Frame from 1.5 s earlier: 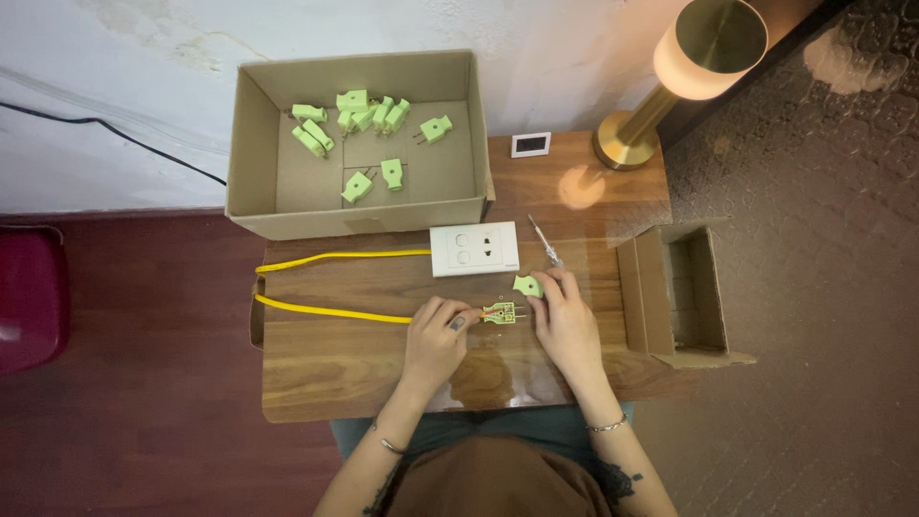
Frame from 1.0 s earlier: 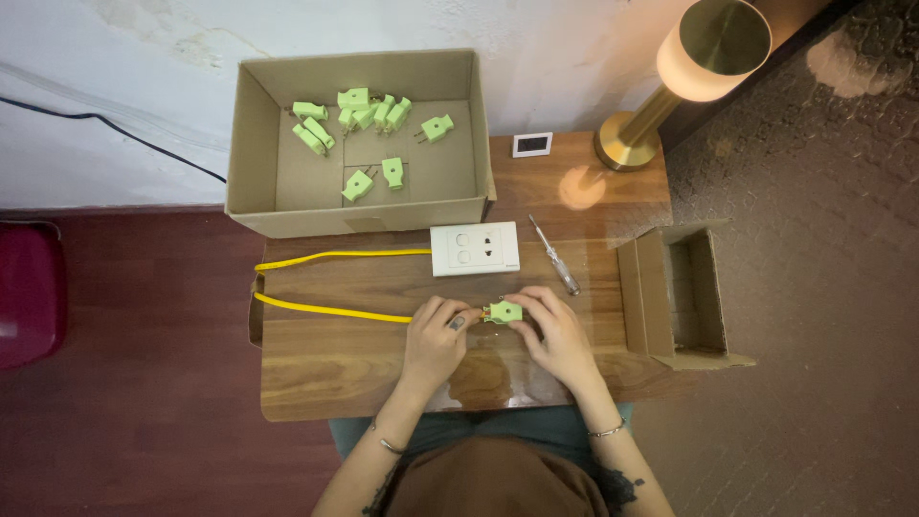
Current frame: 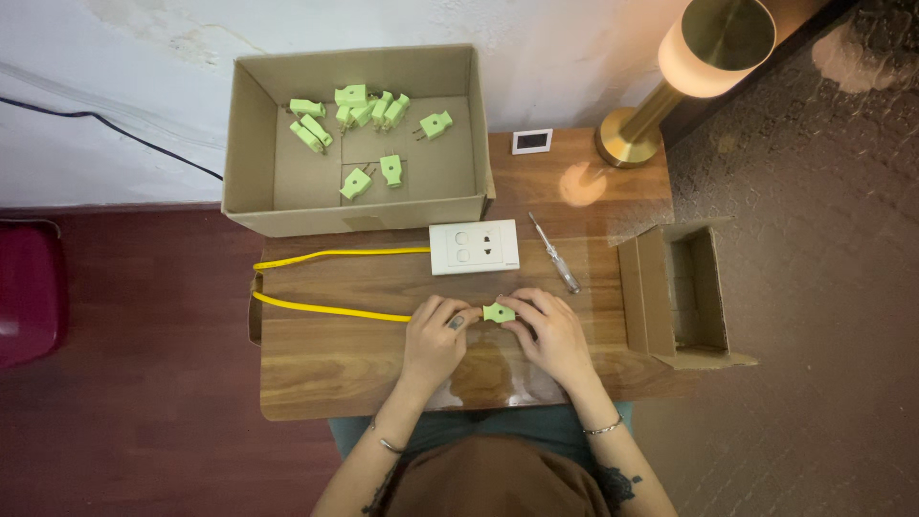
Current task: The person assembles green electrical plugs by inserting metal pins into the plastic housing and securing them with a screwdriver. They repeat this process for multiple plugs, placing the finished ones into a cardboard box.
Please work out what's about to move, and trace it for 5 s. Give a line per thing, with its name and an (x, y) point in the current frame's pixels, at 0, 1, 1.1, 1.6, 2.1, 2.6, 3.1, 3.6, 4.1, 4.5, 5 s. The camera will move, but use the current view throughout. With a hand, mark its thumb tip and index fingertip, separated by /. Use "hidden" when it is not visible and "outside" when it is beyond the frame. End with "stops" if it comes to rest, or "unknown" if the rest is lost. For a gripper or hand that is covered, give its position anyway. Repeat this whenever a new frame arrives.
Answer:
left hand: (472, 313)/(479, 315) (500, 324)/(497, 315) (499, 321)/(496, 317) (496, 322)/(496, 325) (500, 329)/(499, 326) (493, 304)/(496, 301) (497, 301)/(492, 303) (500, 321)/(495, 317) (498, 327)/(496, 316) (495, 333)/(496, 323) (491, 333)/(490, 330)
right hand: (501, 325)/(499, 303) (506, 325)/(507, 312) (509, 323)/(509, 314) (509, 332)/(512, 324) (510, 327)/(510, 307) stops

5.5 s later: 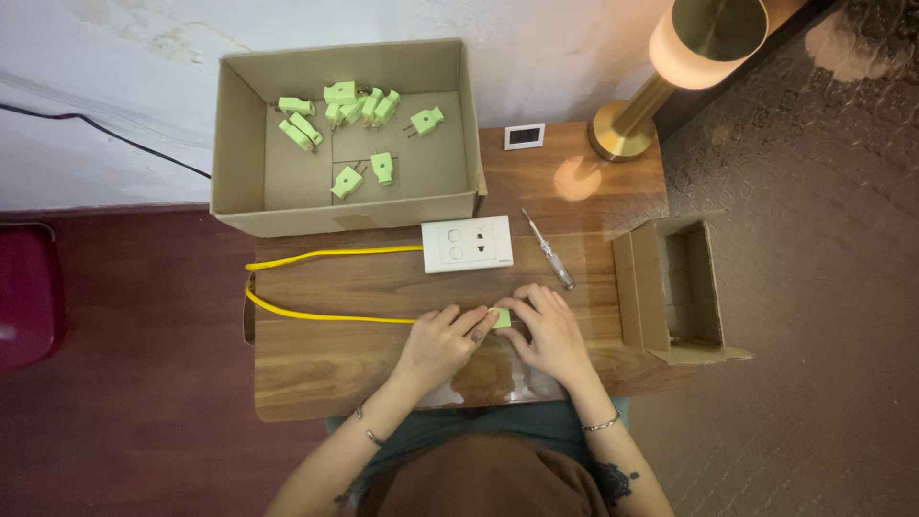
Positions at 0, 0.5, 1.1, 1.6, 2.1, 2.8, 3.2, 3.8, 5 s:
green wired plug body: (501, 317) (500, 319) (500, 296) (501, 293) stops
clear-handled screwdriver: (550, 253) (550, 253) (550, 253) (550, 253) (550, 253) (550, 253) (555, 259) (537, 309) (534, 309)
left hand: (481, 331)/(491, 320) (486, 328)/(491, 316) (493, 309)/(494, 297) (492, 306)/(495, 294) (494, 308)/(496, 296) (492, 302)/(495, 293) stops
right hand: (498, 333)/(500, 308) (501, 326)/(500, 302) (514, 305)/(512, 297) (522, 299)/(518, 300) (507, 303)/(508, 302) (550, 282)/(548, 273) (556, 273)/(566, 267) (553, 331)/(547, 323) (542, 326)/(540, 306)

